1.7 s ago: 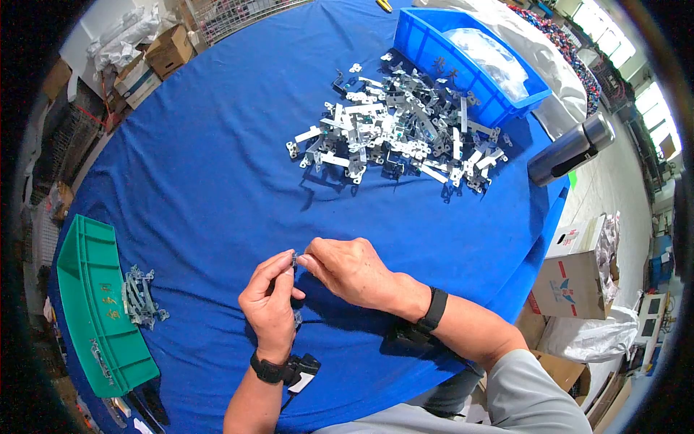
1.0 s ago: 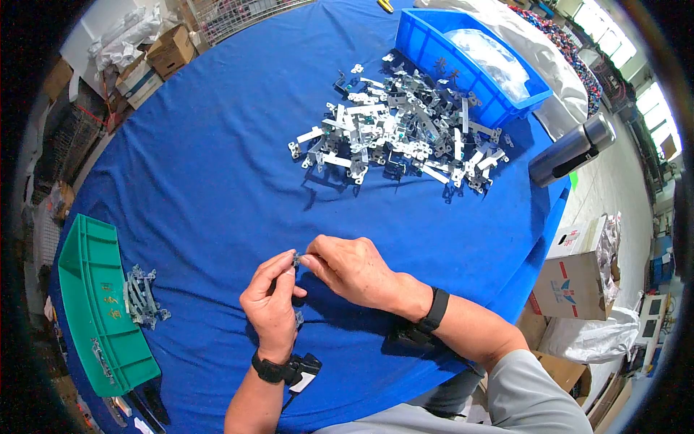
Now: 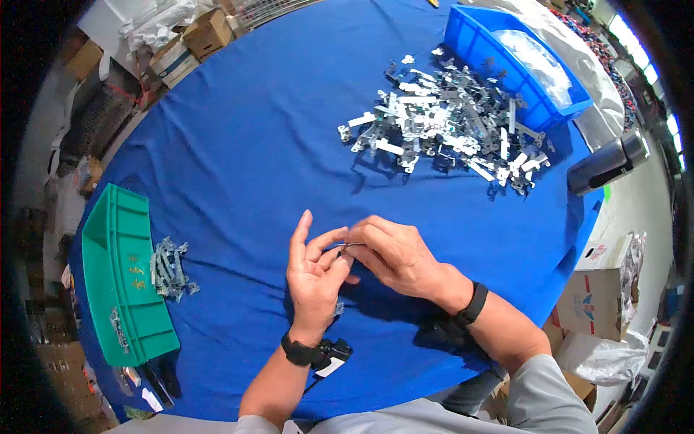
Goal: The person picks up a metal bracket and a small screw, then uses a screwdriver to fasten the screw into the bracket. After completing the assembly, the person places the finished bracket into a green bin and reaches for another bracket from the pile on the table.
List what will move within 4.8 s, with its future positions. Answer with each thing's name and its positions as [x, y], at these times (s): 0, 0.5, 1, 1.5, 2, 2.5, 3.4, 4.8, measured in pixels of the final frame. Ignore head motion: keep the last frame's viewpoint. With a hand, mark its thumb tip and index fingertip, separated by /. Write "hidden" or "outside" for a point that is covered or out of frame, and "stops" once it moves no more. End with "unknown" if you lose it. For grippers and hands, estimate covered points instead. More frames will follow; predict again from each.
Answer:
silver metal bracket: [340, 280] [334, 236] [333, 267] stops
thin metal screwdriver tool: [355, 245] [368, 211] [356, 231] [358, 234] stops
left hand: [345, 253]/[310, 212] [323, 255]/[302, 216] [316, 246]/[325, 233] [336, 248]/[343, 240] [332, 246]/[343, 241] [334, 247]/[339, 236] [330, 247]/[332, 236] [335, 242]/[333, 232]
right hand: [357, 247]/[354, 236] [368, 216]/[368, 218] [358, 238]/[363, 233] [360, 240]/[362, 234] [360, 241]/[362, 235] [358, 246]/[360, 239] [364, 243]/[362, 234] [358, 243]/[367, 235]

